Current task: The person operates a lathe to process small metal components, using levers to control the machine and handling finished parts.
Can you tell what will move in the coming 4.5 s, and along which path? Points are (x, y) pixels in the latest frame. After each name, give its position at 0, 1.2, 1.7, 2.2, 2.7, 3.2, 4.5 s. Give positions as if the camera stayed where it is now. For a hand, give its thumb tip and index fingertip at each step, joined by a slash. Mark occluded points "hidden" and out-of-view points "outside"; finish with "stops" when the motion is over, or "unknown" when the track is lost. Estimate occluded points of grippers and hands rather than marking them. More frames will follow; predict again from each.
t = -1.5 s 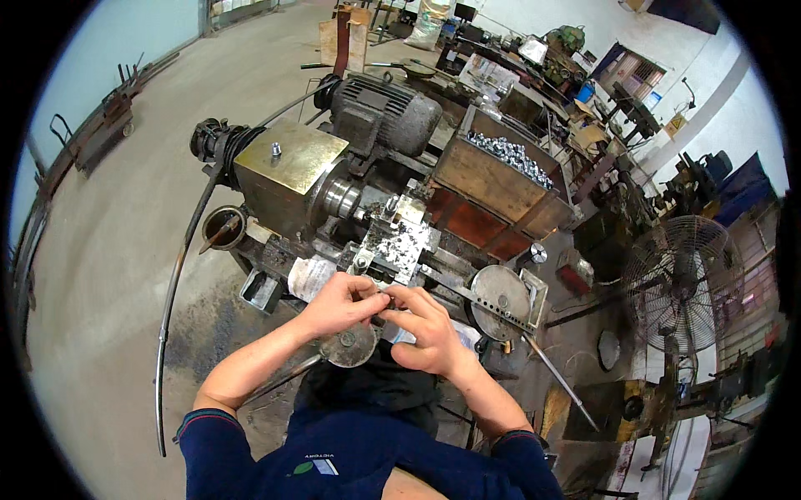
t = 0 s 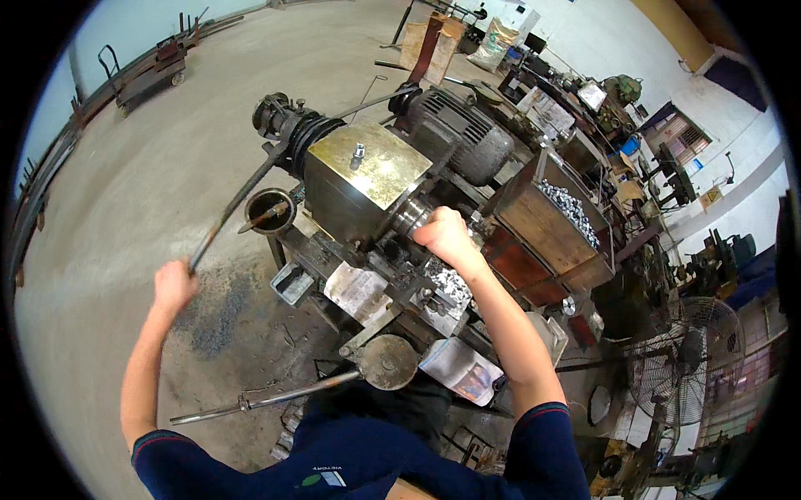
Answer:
long curved steel clamping lever: (200, 252) (190, 211) (190, 211) (190, 211) (190, 211) (190, 211) (226, 217)
steel feed lever on round disc: hidden (555, 429) (498, 433) (493, 433) (553, 426) (570, 429) (570, 429)
short black switch handle: hidden (264, 268) (271, 270) (271, 270) (282, 268) (278, 274) hidden
lathe tool carriage: (444, 290) (423, 275) (413, 271) (415, 269) (432, 275) (451, 281) (451, 281)
left hand: (186, 274)/(182, 269) (263, 277)/(264, 265) (226, 308)/(225, 300) (241, 296)/(241, 288) (290, 278)/(277, 272) (281, 286)/(271, 274) (213, 259)/(212, 255)
right hand: (422, 233)/(430, 231) (552, 438)/(558, 433) (481, 478)/(485, 477) (475, 474)/(479, 475) (556, 437)/(559, 438) (554, 390)/(561, 377) (567, 251)/(579, 230)

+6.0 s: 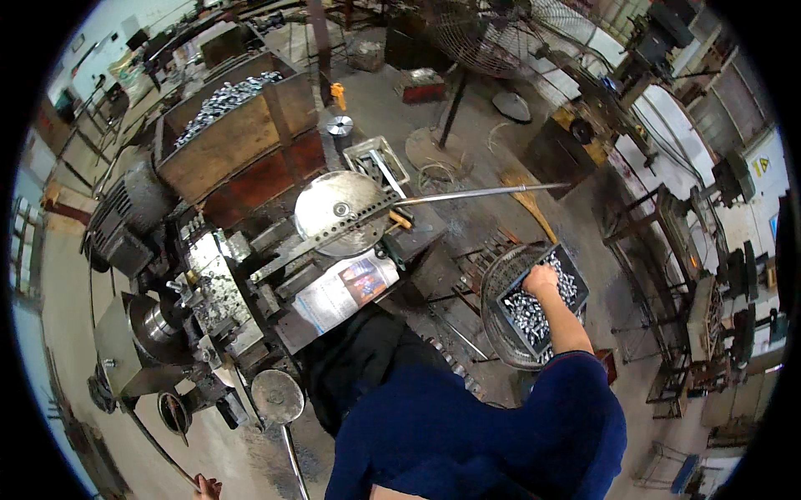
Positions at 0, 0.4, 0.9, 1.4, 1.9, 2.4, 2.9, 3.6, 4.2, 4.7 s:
long curved steel clamping lever: (163, 452) (182, 466) outside outside outside outside outside outside (191, 491) (188, 495)
small metal fitting: hidden (524, 253) (378, 234) (363, 248) (348, 256) (300, 298) (241, 351) (199, 372) (178, 308) (176, 310)
left hand: (199, 477)/(202, 475) (209, 483)/(198, 480) (415, 421)/(437, 401) (528, 406)/(565, 383) (532, 404)/(567, 387) (251, 417)/(246, 396) (231, 349)/(259, 345) (203, 377)/(212, 380) (217, 491)/(217, 495) outside
right hand: (530, 279)/(538, 274) (525, 256)/(530, 253) (402, 243)/(386, 247) (399, 251)/(373, 255) (385, 258)/(358, 263) (334, 311)/(306, 303) (287, 376)/(249, 360) (235, 373)/(214, 373) (194, 315)/(190, 305) (174, 318)/(176, 306)

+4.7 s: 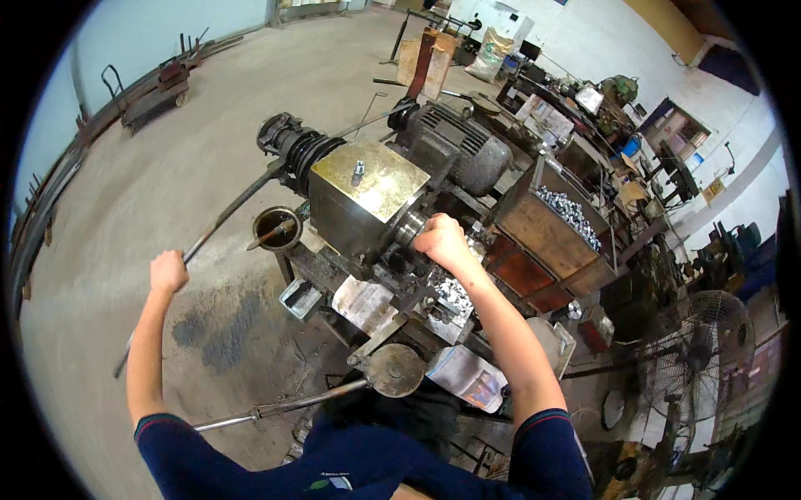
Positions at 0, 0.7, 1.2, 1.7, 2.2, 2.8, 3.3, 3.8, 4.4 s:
long curved steel clamping lever: (194, 250) (210, 232) (210, 232) (210, 232) (210, 232) (210, 232) (210, 232) (208, 241) (232, 236)
steel feed lever on round disc: (583, 440) (583, 440) (566, 433) (511, 436) (520, 441) (566, 430) (573, 434) stops
short black switch handle: hidden (292, 291) (276, 283) (281, 285) (268, 285) (287, 285) (270, 293) hidden hidden
lathe tool carriage: (448, 300) (448, 300) (437, 285) (426, 282) (415, 279) (425, 281) (448, 282) stops
small metal fitting: (427, 242) (430, 244) (430, 244) (430, 244) (430, 244) (430, 244) (430, 244) (421, 237) (517, 237)
left hand: (181, 268)/(180, 266) (286, 302)/(283, 290) (268, 292)/(269, 283) (246, 313)/(246, 305) (266, 293)/(265, 283) (297, 296)/(283, 292) (276, 300)/(274, 289) (195, 255)/(184, 259) (224, 262)/(220, 260)
right hand: (421, 242)/(428, 240) (540, 355)/(540, 340) (558, 443)/(566, 439) (489, 475)/(499, 473) (511, 466)/(517, 469) (565, 431)/(568, 432) (532, 369)/(545, 348) (417, 263)/(418, 253) (513, 258)/(516, 251)

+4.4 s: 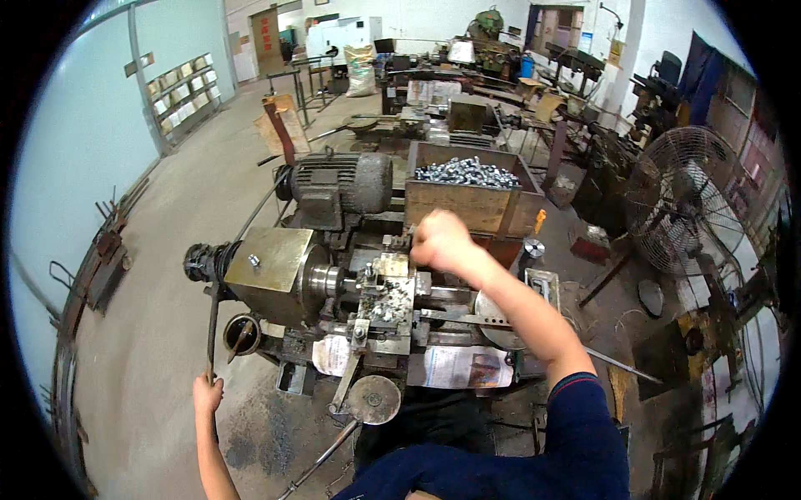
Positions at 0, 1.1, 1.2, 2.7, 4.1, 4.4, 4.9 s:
long curved steel clamping lever: (210, 356) (212, 336) (212, 336) (212, 336) (212, 336) (213, 376) (216, 393)
small metal fitting: hidden hidden hidden (362, 342) (351, 301) (354, 270) (357, 270)
left hand: (219, 379)/(216, 379) (217, 370)/(214, 369) (217, 369)/(214, 368) (353, 329)/(368, 333) (244, 370)/(232, 356) (226, 408)/(219, 407) (222, 410)/(217, 411)
right hand: (422, 251)/(425, 242) (586, 452)/(592, 450) (586, 453)/(591, 450) (401, 385)/(393, 377) (367, 331)/(358, 315) (360, 297)/(360, 287) (350, 290)/(358, 281)

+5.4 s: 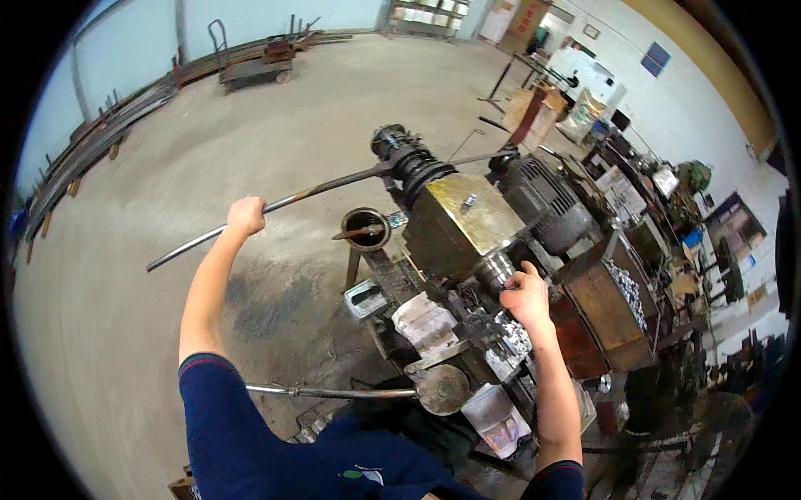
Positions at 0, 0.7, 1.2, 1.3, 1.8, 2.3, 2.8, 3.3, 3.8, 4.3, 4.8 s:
long curved steel clamping lever: (278, 205) (309, 213) (309, 213) (309, 213) (309, 213) (309, 213) (309, 213) (309, 213) (333, 232) (340, 233) (361, 235)
steel feed lever on round disc: hidden (566, 496) outside (523, 497) (508, 487) outside (567, 494) (602, 491) stops
short black switch handle: hidden (356, 291) (342, 279) (349, 283) (349, 283) (354, 282) (358, 289) (359, 287) hidden hidden hidden
lathe tool carriage: (507, 340) (488, 327) (475, 319) (471, 318) (474, 315) (469, 314) (476, 320) (513, 332) stops
small metal fitting: (514, 282) (500, 284) (500, 284) (500, 284) (500, 284) (500, 284) (500, 284) (500, 284) (499, 277) (557, 285) hidden
left hand: (262, 215)/(263, 210) (344, 297)/(352, 288) (331, 284)/(334, 273) (314, 288)/(315, 280) (328, 284)/(330, 276) (347, 288)/(351, 277) (355, 298)/(347, 289) (341, 278)/(341, 267) (280, 250)/(264, 249) (297, 253)/(293, 249) (291, 241)/(290, 237)
right hand: (510, 295)/(512, 284) (556, 486)/(571, 475) outside outside outside outside (562, 494)/(571, 490) (542, 362)/(553, 342) (489, 301)/(493, 293) (552, 312)/(562, 303) (602, 422)/(615, 405)

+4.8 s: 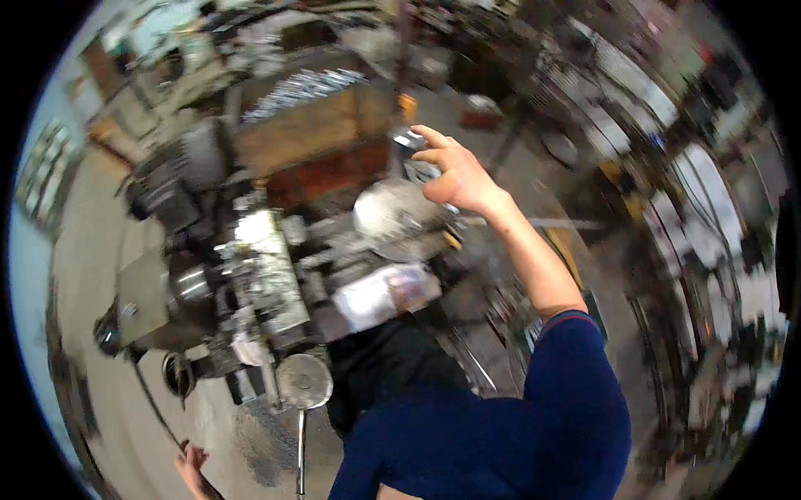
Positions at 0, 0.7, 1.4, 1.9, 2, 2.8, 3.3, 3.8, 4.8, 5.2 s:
long curved steel clamping lever: (160, 419) (162, 405) (162, 405) (162, 405) (162, 405) (162, 405) (162, 405) (187, 446) (158, 437) (168, 435)
small metal fitting: hidden hidden (555, 320) (491, 272) (409, 277) (297, 323) (259, 298) (237, 250) (225, 264) (227, 267)
left hand: (187, 445)/(187, 442) (190, 431)/(187, 429) (192, 435)/(185, 433) (195, 390)/(184, 368) (249, 358)/(240, 331) (281, 334)/(285, 309) (218, 339)/(228, 318) (203, 457)/(190, 454) (162, 451)/(155, 446) (248, 391)/(239, 383)
right hand: (433, 188)/(420, 159) (551, 328)/(554, 325) (548, 336)/(553, 326) (496, 315)/(494, 282) (434, 328)/(420, 291) (329, 364)/(294, 348) (276, 322)/(256, 315) (249, 274)/(242, 268) (238, 287)/(228, 277) (417, 233)/(404, 214)

